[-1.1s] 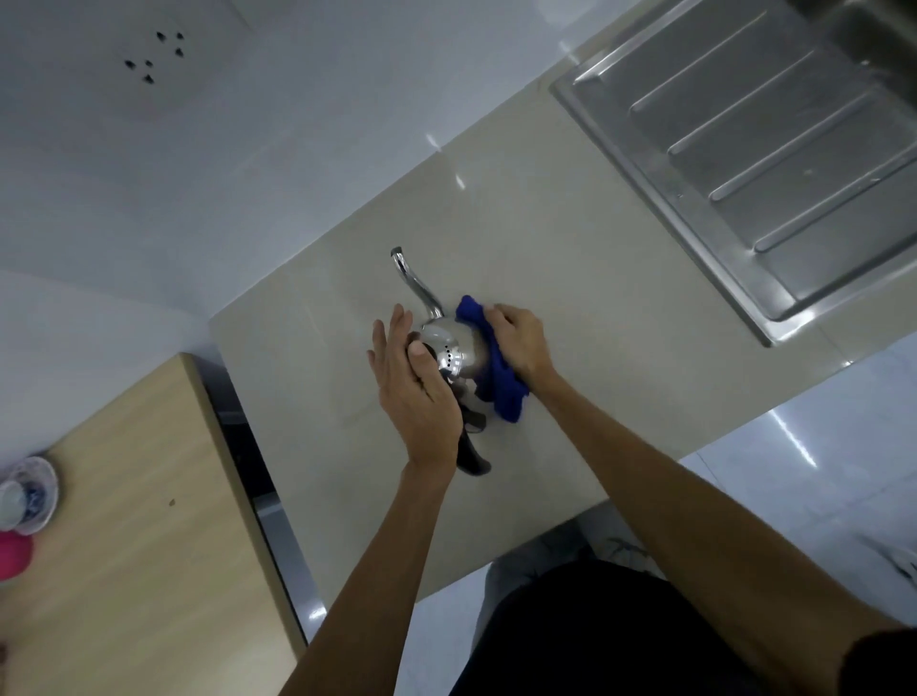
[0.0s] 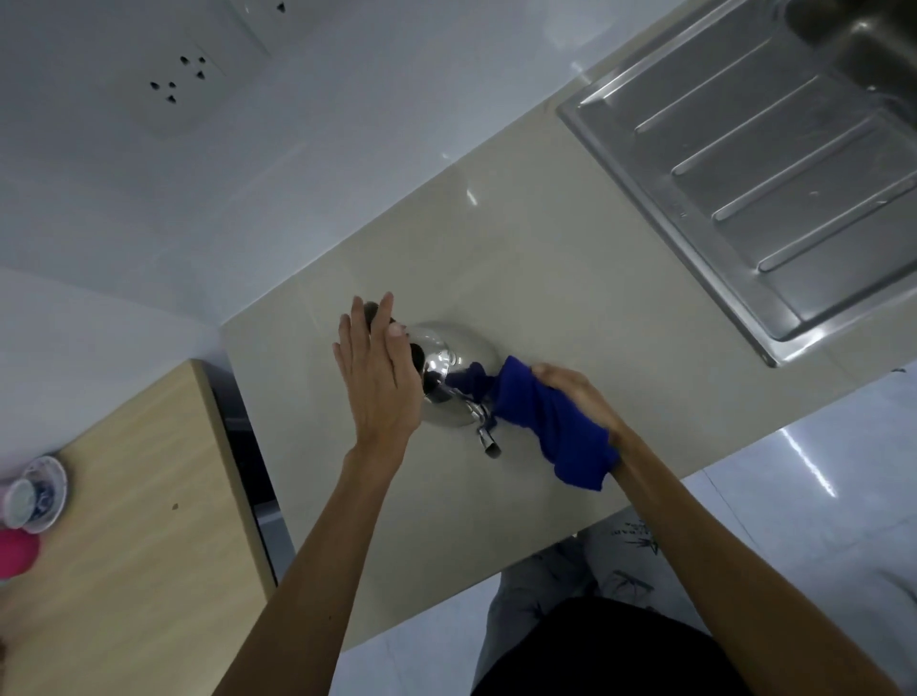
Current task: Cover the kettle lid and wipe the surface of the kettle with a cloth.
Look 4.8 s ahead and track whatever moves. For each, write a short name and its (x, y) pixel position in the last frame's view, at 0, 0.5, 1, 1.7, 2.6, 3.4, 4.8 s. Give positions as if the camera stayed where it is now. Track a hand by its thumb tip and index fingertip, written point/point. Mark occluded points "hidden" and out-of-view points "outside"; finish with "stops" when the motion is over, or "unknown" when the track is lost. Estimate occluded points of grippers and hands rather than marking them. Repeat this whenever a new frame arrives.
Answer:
steel gooseneck kettle: (451, 373) (442, 367) (445, 366) (444, 363) (440, 363) (434, 361) (431, 415)
blue cloth: (556, 422) (478, 352) (458, 333) (479, 334) (466, 345) (455, 364) (680, 384)
left hand: (391, 327)/(382, 294) (394, 330)/(365, 299) (391, 331)/(368, 298) (393, 332)/(372, 298) (394, 333)/(382, 302) (389, 336)/(377, 302) (367, 364)/(367, 372)
right hand: (534, 370)/(519, 377) (480, 312)/(460, 314) (432, 303)/(423, 314) (444, 304)/(449, 322) (453, 303)/(443, 300) (429, 300)/(419, 307) (601, 358)/(602, 322)

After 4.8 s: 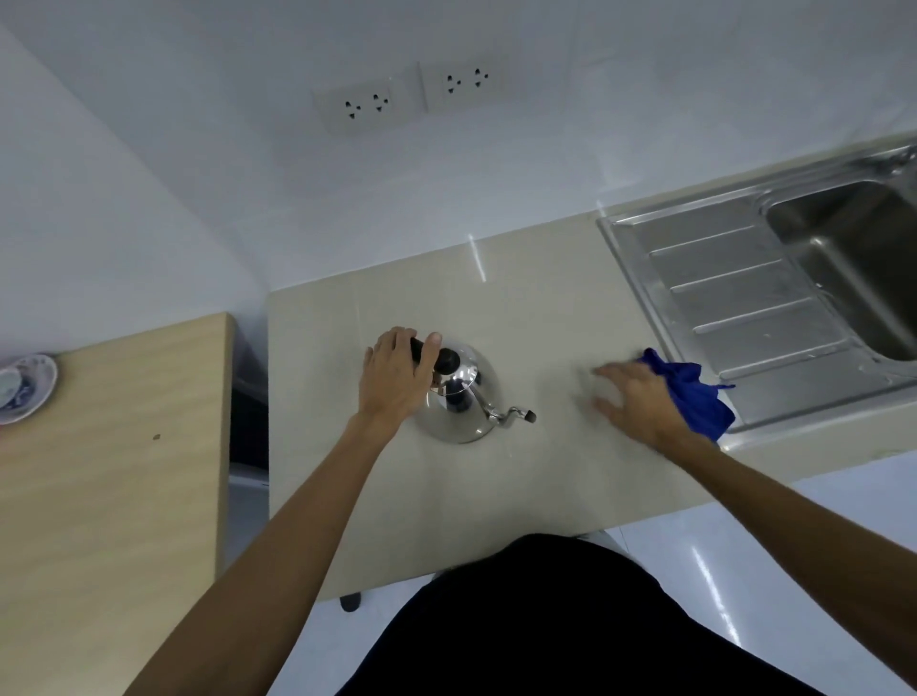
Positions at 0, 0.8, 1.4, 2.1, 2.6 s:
steel gooseneck kettle: (458, 395) (457, 396) (458, 402) (388, 332) (366, 304)
left hand: (431, 334)/(414, 350) (402, 402)/(394, 377) (428, 432)/(413, 433) (349, 347)/(341, 345) (325, 310)/(323, 310)
right hand: (593, 400)/(598, 376) (507, 387)/(512, 385) (491, 366)/(478, 383) (416, 300)/(414, 309) (390, 267)/(386, 286)

